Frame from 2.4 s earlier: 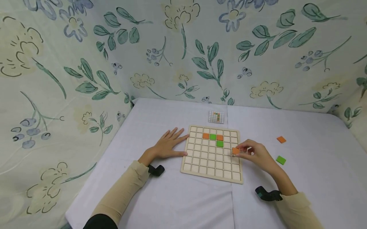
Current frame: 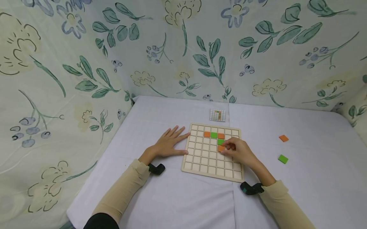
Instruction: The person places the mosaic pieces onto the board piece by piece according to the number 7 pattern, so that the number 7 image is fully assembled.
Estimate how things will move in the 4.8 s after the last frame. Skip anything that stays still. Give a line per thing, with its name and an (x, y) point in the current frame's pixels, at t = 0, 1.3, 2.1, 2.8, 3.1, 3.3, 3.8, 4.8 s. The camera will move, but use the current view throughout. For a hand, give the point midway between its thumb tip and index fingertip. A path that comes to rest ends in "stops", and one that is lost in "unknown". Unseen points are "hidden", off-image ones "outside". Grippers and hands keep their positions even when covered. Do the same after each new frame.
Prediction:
green square tile: (283, 159) (283, 159) (283, 159) (283, 159) (282, 159) (282, 159) (279, 154) (242, 147)
right hand: (225, 150) (242, 144) (285, 157) (289, 162) (289, 162) (290, 161) (285, 156) (246, 149)

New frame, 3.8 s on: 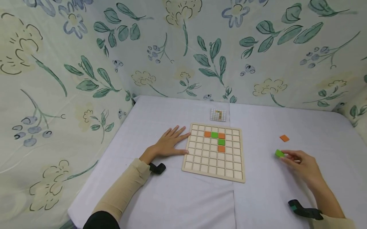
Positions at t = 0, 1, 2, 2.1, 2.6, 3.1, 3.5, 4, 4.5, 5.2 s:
green square tile: (279, 154) (242, 146) (225, 152) (224, 153) (222, 154) stops
right hand: (286, 156) (247, 149) (229, 153) (228, 153) (227, 156) (226, 156) (226, 157) (227, 156) (241, 148) (272, 141)

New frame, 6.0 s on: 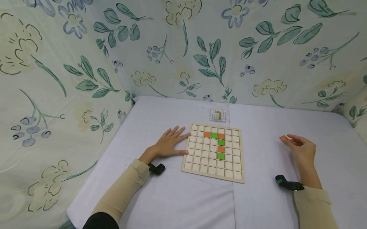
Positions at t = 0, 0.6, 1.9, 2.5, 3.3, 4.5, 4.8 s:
orange square tile: (283, 138) (284, 139) (279, 137) (261, 140) (236, 151) (221, 163) (221, 164)
right hand: (288, 138) (290, 140) (285, 138) (267, 142) (240, 153) (225, 165) (225, 165)

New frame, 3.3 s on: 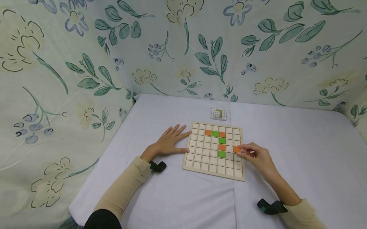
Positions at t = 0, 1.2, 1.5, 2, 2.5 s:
orange square tile: (237, 149) (222, 161) stops
right hand: (241, 151) (226, 163) stops

